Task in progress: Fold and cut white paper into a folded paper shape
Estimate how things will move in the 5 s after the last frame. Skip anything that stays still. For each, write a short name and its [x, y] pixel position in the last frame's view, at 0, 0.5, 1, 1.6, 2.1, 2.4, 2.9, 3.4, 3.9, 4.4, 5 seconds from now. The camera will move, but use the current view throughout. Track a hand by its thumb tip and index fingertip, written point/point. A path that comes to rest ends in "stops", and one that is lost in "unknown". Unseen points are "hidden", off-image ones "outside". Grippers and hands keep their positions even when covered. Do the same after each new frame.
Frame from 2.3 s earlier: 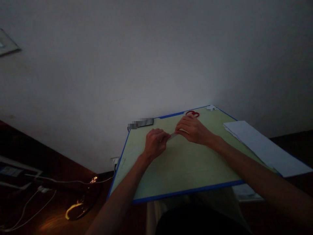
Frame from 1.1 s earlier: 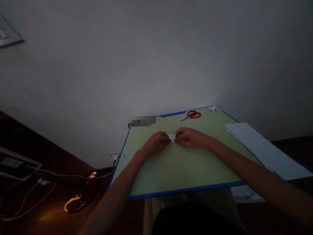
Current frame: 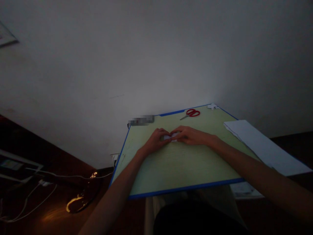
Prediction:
white folded paper: [172, 137] [172, 137] [169, 137] [174, 137] [175, 137] [173, 137] [171, 127] [170, 126] [169, 125] [172, 128] [174, 133]
left hand: [171, 141]/[172, 137] [168, 141]/[170, 135] [168, 141]/[168, 135] [167, 142]/[168, 135] [167, 142]/[169, 135] [167, 142]/[168, 133] [170, 132]/[168, 130] [167, 128]/[167, 129] [165, 128]/[166, 126] [168, 129]/[168, 129] [169, 128]/[168, 130]
right hand: [178, 140]/[169, 142] [179, 141]/[170, 143] [173, 141]/[172, 143] [185, 139]/[180, 143] [191, 139]/[185, 142] [178, 141]/[176, 133] [174, 127]/[174, 118] [174, 128]/[171, 121] [175, 126]/[171, 124] [172, 128]/[171, 128] [172, 129]/[169, 129]

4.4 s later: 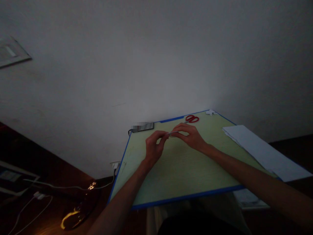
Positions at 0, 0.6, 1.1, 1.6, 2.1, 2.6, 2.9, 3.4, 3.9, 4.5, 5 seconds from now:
white folded paper: [172, 135] [175, 139] [174, 141] [173, 142] [172, 138] [172, 149] [171, 154] [172, 151] [179, 138] [175, 137] [179, 145]
left hand: [169, 135]/[169, 136] [170, 135]/[168, 136] [170, 136]/[169, 138] [169, 138]/[169, 139] [164, 133]/[162, 134] [172, 140]/[171, 142] [170, 142]/[168, 147] [170, 142]/[167, 146] [169, 143]/[166, 148] [163, 138]/[163, 144] [172, 137]/[170, 142]
right hand: [172, 135]/[171, 135] [172, 135]/[170, 136] [171, 137]/[172, 137] [175, 139]/[174, 140] [181, 134]/[181, 135] [173, 135]/[173, 136] [171, 139]/[172, 140] [172, 136]/[172, 138] [179, 125]/[180, 126] [179, 128]/[180, 127] [172, 138]/[173, 140]

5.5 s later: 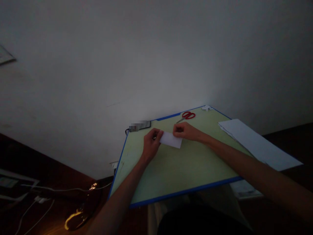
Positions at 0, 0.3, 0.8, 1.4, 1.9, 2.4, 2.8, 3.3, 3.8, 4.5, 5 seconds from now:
white folded paper: [171, 140] [167, 135] [177, 135] [170, 150] [163, 146] [173, 146] [170, 136] [169, 134] [171, 142] [171, 143] [174, 144]
left hand: [163, 132]/[162, 135] [158, 129]/[157, 133] [171, 139]/[168, 144] [169, 137]/[166, 140] [161, 133]/[160, 136] [166, 135]/[163, 142] [161, 130]/[159, 138] [161, 130]/[158, 135] [166, 142]/[169, 141] [167, 147]/[169, 141] [165, 146]/[167, 141]
right hand: [174, 135]/[176, 136] [177, 132]/[178, 132] [176, 123]/[176, 125] [168, 136]/[169, 138] [169, 134]/[172, 137] [169, 132]/[170, 134] [169, 131]/[171, 135] [168, 133]/[170, 133] [173, 140]/[171, 138] [176, 143]/[171, 140] [173, 140]/[169, 142]

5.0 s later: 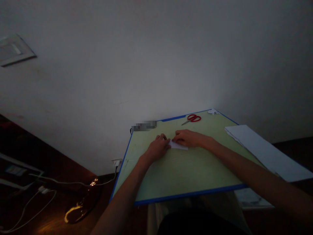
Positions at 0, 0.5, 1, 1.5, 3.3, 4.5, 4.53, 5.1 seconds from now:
left hand: [169, 147]/[171, 142] [168, 147]/[171, 143] [168, 147]/[171, 143] [168, 148]/[171, 143] [170, 148]/[169, 146] [176, 149]/[174, 139] stops
right hand: [177, 141]/[173, 143] [175, 139]/[171, 142] [173, 139]/[171, 141] [173, 140]/[172, 141] [191, 141]/[189, 143] [175, 138]/[173, 139] [175, 138]/[173, 139] [179, 140]/[179, 144]

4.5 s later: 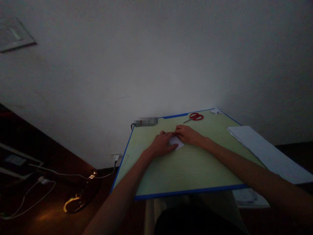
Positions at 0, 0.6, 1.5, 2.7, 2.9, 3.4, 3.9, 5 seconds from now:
white folded paper: [176, 142] [177, 142] [176, 142] [174, 134] [173, 132] [171, 132] stops
left hand: [177, 146]/[176, 136] [178, 146]/[176, 137] [178, 147]/[176, 138] [172, 132]/[169, 131] [173, 130]/[170, 134] [171, 129]/[168, 129] [170, 128]/[172, 129] [167, 129]/[160, 125]
right hand: [176, 135]/[174, 136] [180, 138]/[180, 141] [190, 145]/[187, 149] [174, 135]/[173, 129] [174, 134]/[175, 132] [173, 132]/[170, 129] [173, 133]/[171, 127] [178, 132]/[173, 121]

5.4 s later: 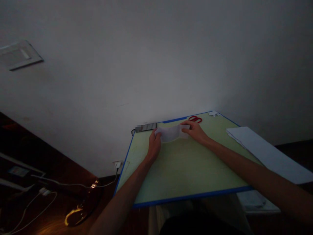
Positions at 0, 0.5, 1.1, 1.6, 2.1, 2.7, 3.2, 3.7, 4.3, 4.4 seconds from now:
white folded paper: [172, 134] [177, 132] [179, 138] [177, 149] [177, 150] [178, 150] [179, 151] [178, 150] [178, 141] [178, 142]
left hand: [160, 132]/[162, 130] [172, 141]/[178, 135] [183, 148]/[182, 140] [169, 132]/[167, 132] [173, 137]/[171, 132] [173, 136]/[172, 135] [166, 132]/[168, 133] [172, 136]/[168, 131] [173, 136]/[169, 135] [173, 137]/[170, 135]
right hand: [182, 130]/[178, 126] [185, 123]/[184, 124] [182, 127]/[183, 120] [176, 132]/[173, 126] [176, 135]/[175, 122] [174, 135]/[176, 132] [175, 139]/[167, 133] [173, 141]/[167, 130] [177, 130]/[173, 124] [177, 130]/[173, 123]

